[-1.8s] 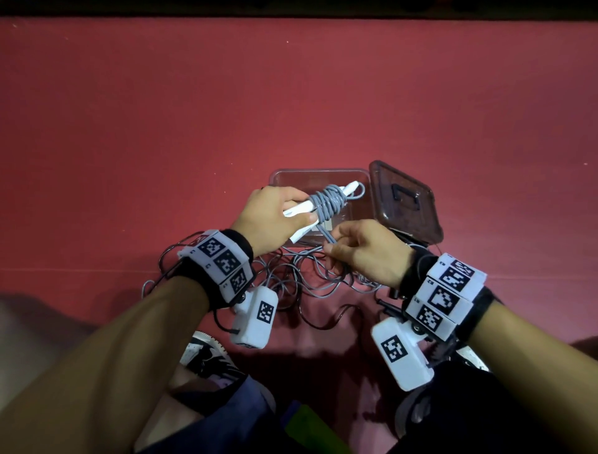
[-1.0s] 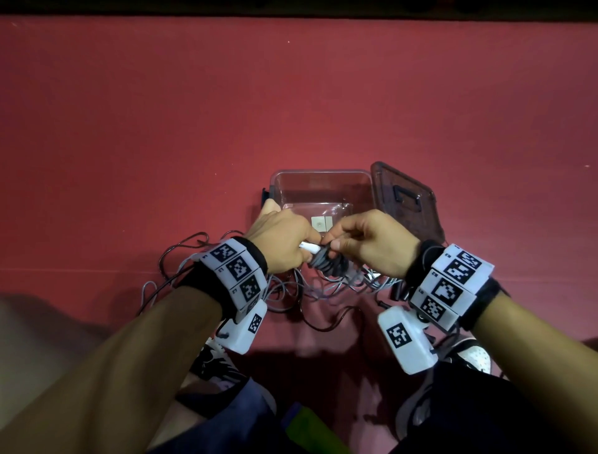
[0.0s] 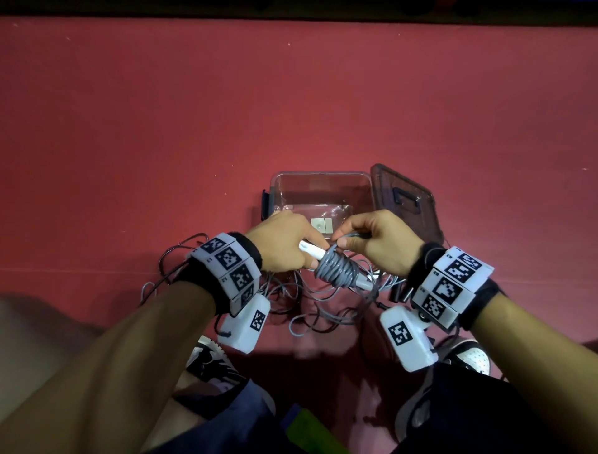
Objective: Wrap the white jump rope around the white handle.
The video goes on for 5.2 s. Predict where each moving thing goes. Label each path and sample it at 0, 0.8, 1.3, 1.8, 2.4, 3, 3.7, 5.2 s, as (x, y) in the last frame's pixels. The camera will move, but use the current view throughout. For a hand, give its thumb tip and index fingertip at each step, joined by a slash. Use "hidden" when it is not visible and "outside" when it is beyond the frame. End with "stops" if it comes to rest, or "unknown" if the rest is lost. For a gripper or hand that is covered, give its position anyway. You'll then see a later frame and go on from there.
jump rope with white handles and grey cord: (336, 268) (340, 258) (336, 234) (323, 228) (325, 225) (326, 223) (325, 225) (320, 220)
left hand: (317, 263)/(330, 253) (319, 250)/(329, 236) (316, 214)/(311, 242) (343, 227)/(313, 227) (330, 217)/(326, 219) (345, 229)/(343, 211) (326, 221)/(321, 208) (333, 230)/(328, 208)
right hand: (338, 243)/(334, 244) (342, 236)/(345, 244) (348, 217)/(353, 227) (340, 224)/(341, 230) (343, 216)/(342, 224) (345, 215)/(345, 217) (346, 216)/(341, 222) (345, 214)/(333, 224)

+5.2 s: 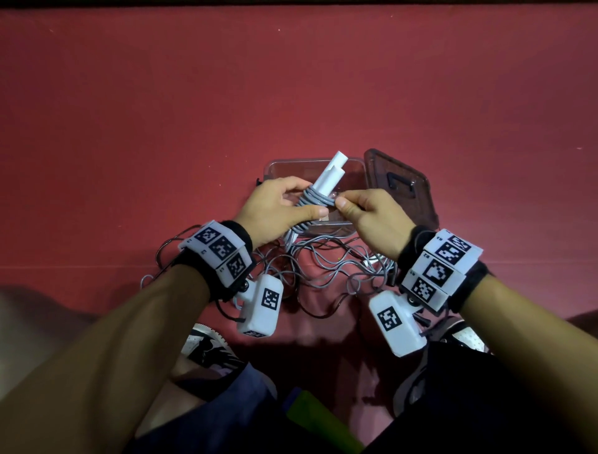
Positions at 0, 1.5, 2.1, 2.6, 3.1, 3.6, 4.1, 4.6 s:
jump rope with white handles and grey cord: (312, 205) (318, 211) (315, 214) (318, 216) (318, 209) (317, 206) (316, 209) (314, 212)
left hand: (325, 214)/(320, 193) (315, 200)/(310, 191) (329, 212)/(321, 196) (335, 218)/(337, 192) (320, 203)/(322, 191) (324, 212)/(326, 181) (332, 226)/(321, 198) (320, 212)/(323, 189)
right hand: (337, 198)/(325, 208) (341, 193)/(342, 208) (336, 193)/(336, 205) (331, 195)/(335, 203) (340, 190)/(333, 197) (345, 190)/(338, 202) (334, 198)/(338, 215) (336, 192)/(332, 202)

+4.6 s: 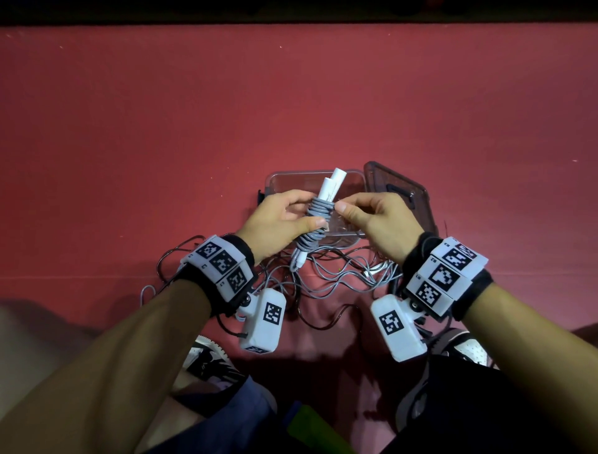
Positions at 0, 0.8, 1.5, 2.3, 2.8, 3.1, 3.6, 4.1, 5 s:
left hand: (321, 223)/(324, 201) (322, 223)/(323, 203) (326, 227)/(327, 197) (321, 217)/(327, 202) (318, 212)/(316, 200) (303, 207)/(313, 199) (324, 218)/(321, 193) (320, 216)/(316, 194) (319, 220)/(317, 193)
right hand: (337, 204)/(333, 214) (341, 206)/(342, 212) (339, 207)/(332, 210) (342, 202)/(338, 208) (338, 206)/(337, 207) (343, 205)/(329, 199) (339, 208)/(327, 200) (334, 222)/(348, 218) (337, 211)/(342, 205)

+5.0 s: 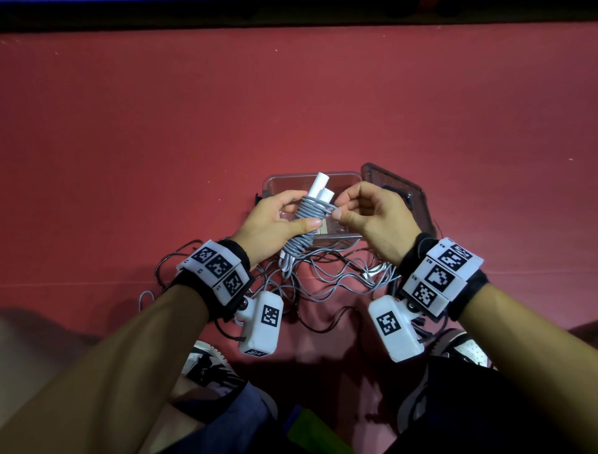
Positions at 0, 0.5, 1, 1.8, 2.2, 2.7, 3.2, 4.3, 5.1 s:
jump rope with white handles and grey cord: (305, 226) (307, 227) (306, 228) (311, 232) (307, 231) (315, 232) (312, 226) (313, 230) (311, 237)
left hand: (316, 224)/(314, 197) (326, 234)/(324, 204) (324, 231)/(316, 203) (312, 230)/(324, 211) (311, 217)/(316, 206) (310, 213)/(320, 200) (320, 220)/(314, 190) (322, 229)/(309, 212) (324, 210)/(329, 210)
right hand: (334, 215)/(339, 209) (330, 213)/(320, 206) (331, 213)/(321, 209) (330, 212)/(325, 206) (339, 211)/(324, 204) (339, 207)/(327, 204) (340, 207)/(329, 202) (331, 210)/(323, 206) (333, 215)/(335, 214)

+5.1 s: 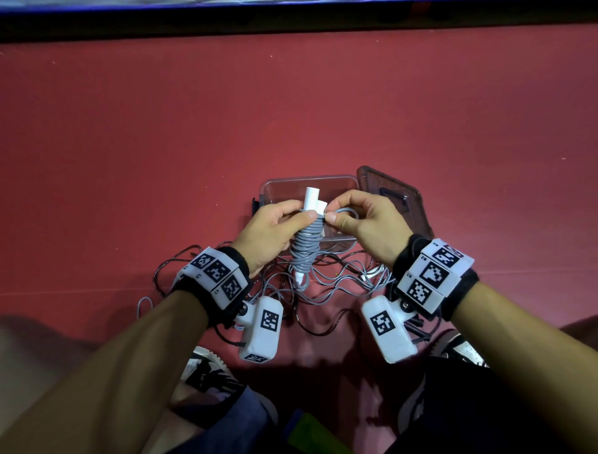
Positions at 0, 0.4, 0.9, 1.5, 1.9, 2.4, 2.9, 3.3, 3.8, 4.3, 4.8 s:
left hand: (319, 213)/(324, 213) (305, 215)/(311, 220) (308, 206)/(303, 220) (320, 209)/(317, 203) (311, 218)/(310, 205) (312, 220)/(319, 202) (309, 217)/(312, 202) (314, 224)/(318, 205) (319, 224)/(321, 205) (314, 223)/(319, 212) (305, 218)/(311, 209)
right hand: (328, 218)/(331, 217) (333, 209)/(333, 209) (322, 226)/(320, 206) (332, 215)/(319, 205) (333, 209)/(321, 208) (334, 212)/(324, 212) (332, 208)/(329, 213) (338, 210)/(338, 211) (338, 211)/(341, 210) (340, 209)/(342, 206) (335, 217)/(334, 211)

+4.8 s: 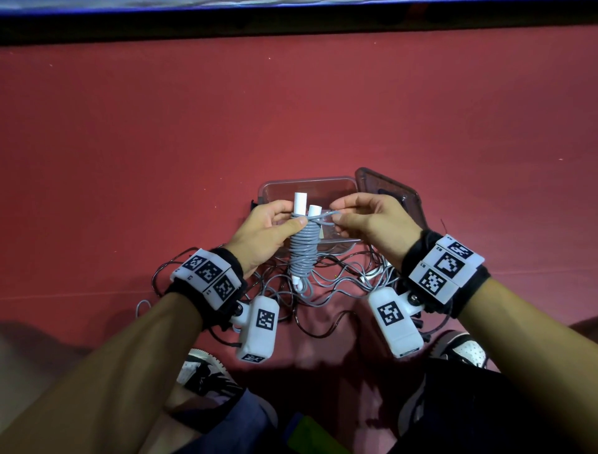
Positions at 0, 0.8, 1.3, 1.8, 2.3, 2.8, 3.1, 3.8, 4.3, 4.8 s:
jump rope with white handles and grey cord: (304, 244) (301, 243) (310, 242) (316, 242) (307, 237) (300, 241) (296, 244) (293, 240) (308, 241) (308, 243)
left hand: (304, 221)/(310, 212) (303, 218)/(310, 209) (308, 222)/(311, 211) (320, 238)/(314, 212) (315, 230)/(315, 216) (307, 232)/(307, 221) (304, 231)/(304, 225) (299, 229)/(302, 220) (311, 232)/(318, 220) (310, 237)/(317, 222)
right hand: (334, 219)/(333, 213) (329, 229)/(326, 217) (327, 225)/(328, 227) (328, 226)/(338, 227) (327, 223)/(334, 226) (325, 231)/(327, 235) (322, 235)/(324, 238) (327, 236)/(329, 238) (338, 223)/(344, 226) (336, 218)/(330, 219)

